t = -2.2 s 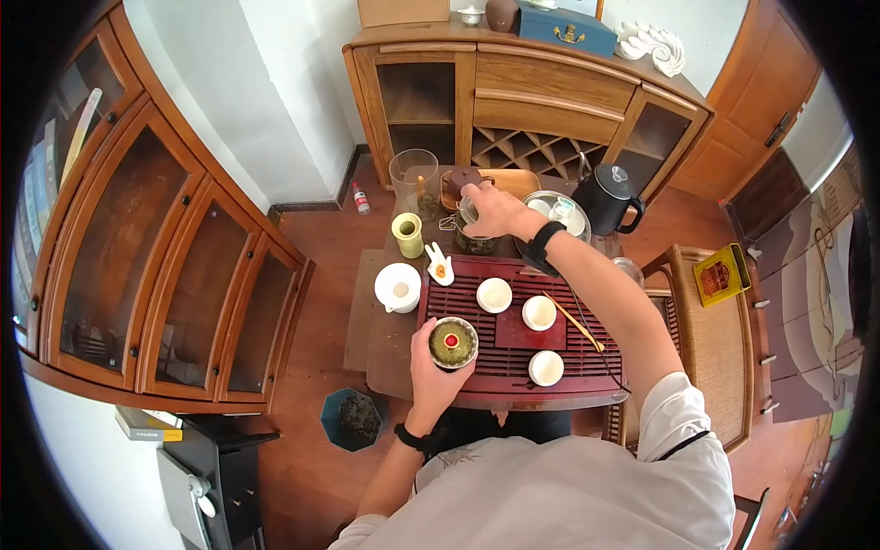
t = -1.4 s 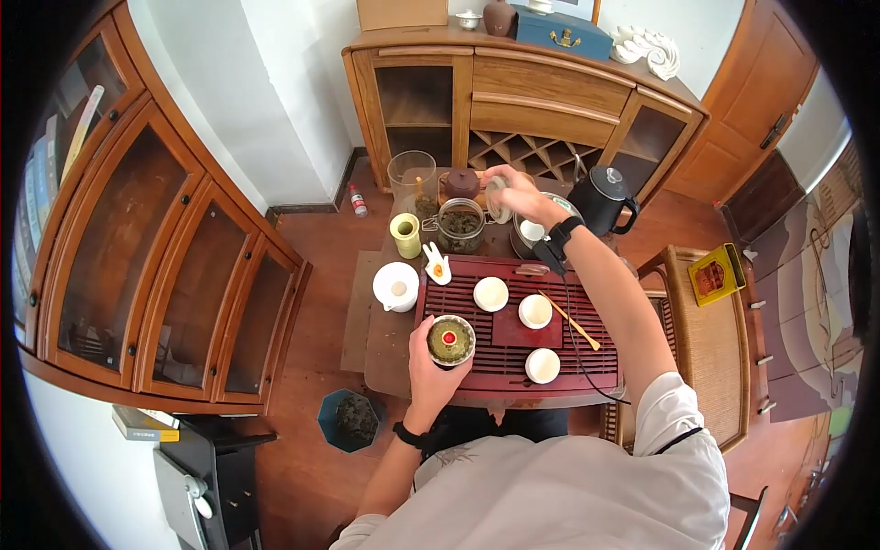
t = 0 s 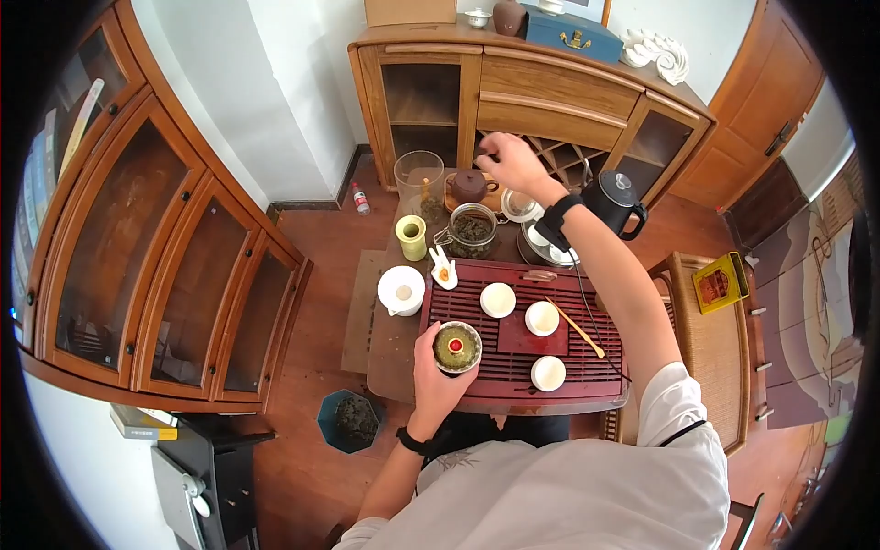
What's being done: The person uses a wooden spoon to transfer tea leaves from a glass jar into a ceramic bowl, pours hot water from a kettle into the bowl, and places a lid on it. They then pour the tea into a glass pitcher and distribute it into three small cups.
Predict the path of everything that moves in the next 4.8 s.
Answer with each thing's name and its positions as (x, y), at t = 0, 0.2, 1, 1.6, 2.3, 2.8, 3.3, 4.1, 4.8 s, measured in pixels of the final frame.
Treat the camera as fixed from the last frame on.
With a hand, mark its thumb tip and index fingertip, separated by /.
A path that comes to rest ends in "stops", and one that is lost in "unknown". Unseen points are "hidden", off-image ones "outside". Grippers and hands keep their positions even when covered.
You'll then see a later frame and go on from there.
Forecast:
ceramic gaiwan bowl with patterned rim: (456, 350) (456, 350) (457, 350) (457, 350) (457, 351) (456, 351) (456, 328) stops
green and white ceramic lid with red knob: (456, 347) (456, 347) (457, 347) (457, 347) (457, 347) (456, 348) (456, 325) (458, 326) (487, 313)
wooden tea spoon: (426, 191) (426, 191) (419, 160) (432, 144) (469, 215) (475, 209) (482, 205) stops
right hand: (480, 162)/(483, 145) (429, 185)/(422, 166) (415, 141)/(424, 137) (451, 119)/(460, 120) (461, 194)/(472, 193) (466, 200)/(480, 199) (473, 188)/(490, 191) (481, 210)/(493, 204) (499, 297)/(490, 289)

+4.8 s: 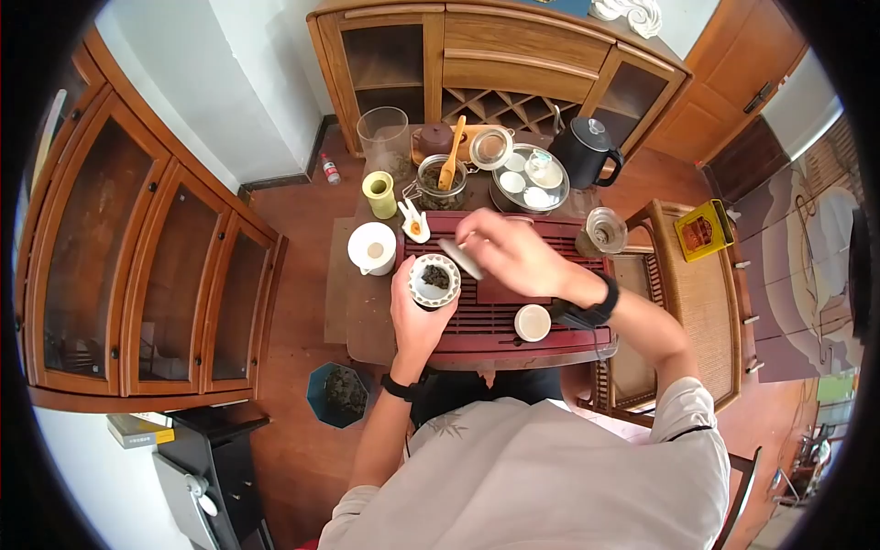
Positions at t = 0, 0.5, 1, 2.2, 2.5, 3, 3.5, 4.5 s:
green and white ceramic lid with red knob: (461, 258) (598, 306) (477, 347) (476, 335) stops
wooden tea spoon: (452, 154) (452, 154) (452, 154) (456, 155) (450, 165) (444, 163) (435, 167) (445, 160)
right hand: (471, 240)/(462, 233) (616, 291)/(587, 299) (498, 330)/(474, 348) (465, 115)/(469, 105) (450, 137)/(456, 131) (426, 150)/(441, 144) (426, 168)/(445, 166) (432, 155)/(447, 155)

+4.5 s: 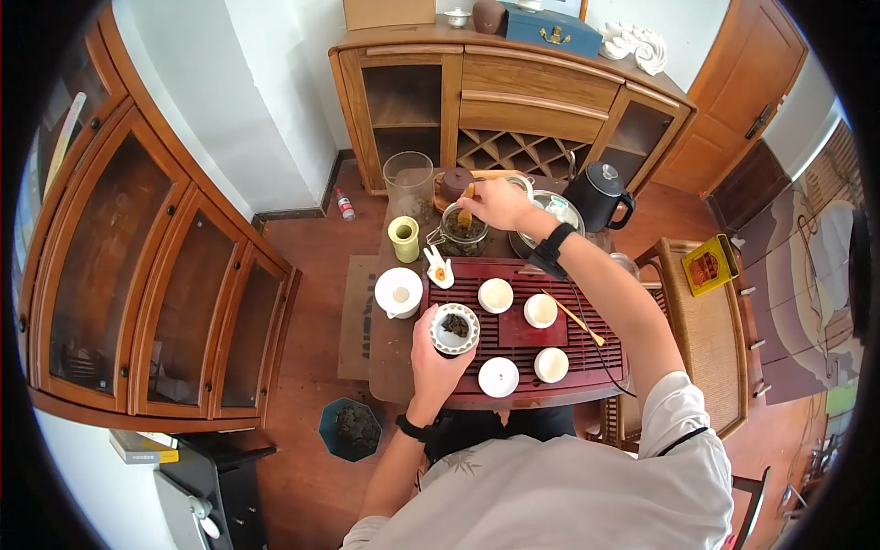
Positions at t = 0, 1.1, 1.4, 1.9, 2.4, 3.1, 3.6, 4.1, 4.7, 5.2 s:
wooden tea spoon: (467, 206) (468, 207) (469, 209) (467, 209) (469, 206) (474, 203) (479, 196) (488, 182) (491, 184) (461, 209)
right hand: (457, 203)/(470, 202) (460, 199)/(478, 204) (462, 197)/(475, 206) (463, 191)/(471, 207) (466, 185)/(469, 202) (473, 181)/(473, 199) (485, 177)/(481, 190) (494, 163)/(490, 178) (498, 161)/(492, 176) (455, 203)/(463, 208)

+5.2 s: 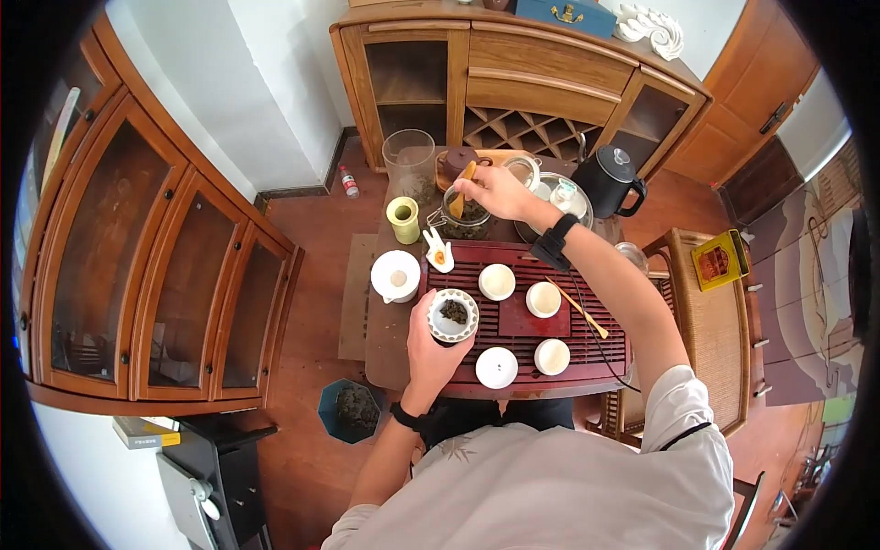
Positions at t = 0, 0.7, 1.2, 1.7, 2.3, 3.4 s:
right hand: (456, 184)/(466, 189) (458, 184)/(476, 184) (457, 181)/(468, 186) (464, 170)/(470, 177) (462, 171)/(474, 180) (469, 180)/(483, 194)

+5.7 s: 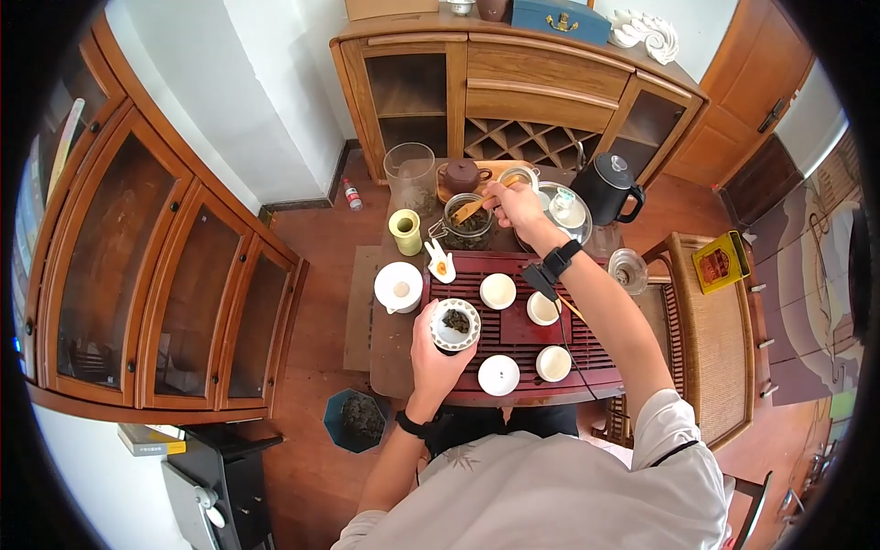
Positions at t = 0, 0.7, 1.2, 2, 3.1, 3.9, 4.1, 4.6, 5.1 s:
wooden tea spoon: (487, 199) (500, 187) (509, 185) (485, 290) (478, 341) (492, 303) (495, 298) (508, 289) (505, 315)
right hand: (490, 184)/(484, 196) (509, 172)/(500, 182) (521, 173)/(512, 181) (494, 275)/(487, 288) (500, 352)/(481, 343) (498, 281)/(502, 303) (501, 276)/(502, 293) (527, 268)/(516, 280) (514, 321)/(511, 307)

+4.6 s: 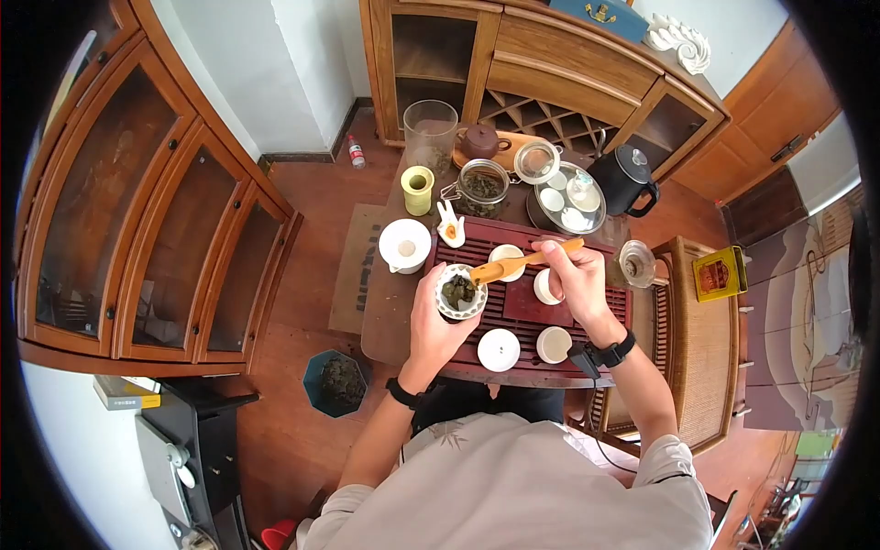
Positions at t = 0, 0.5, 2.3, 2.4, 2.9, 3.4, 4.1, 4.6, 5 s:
wooden tea spoon: (524, 261) (520, 287) (488, 167) (493, 164) (494, 172) (496, 170) (499, 168) stops
right hand: (546, 242)/(532, 253) (528, 295)/(526, 280) (477, 165)/(495, 172) (481, 163)/(500, 170) (487, 163)/(506, 181) (487, 160)/(502, 179) (497, 152)/(500, 166) (497, 154)/(501, 169) (501, 150)/(502, 162)

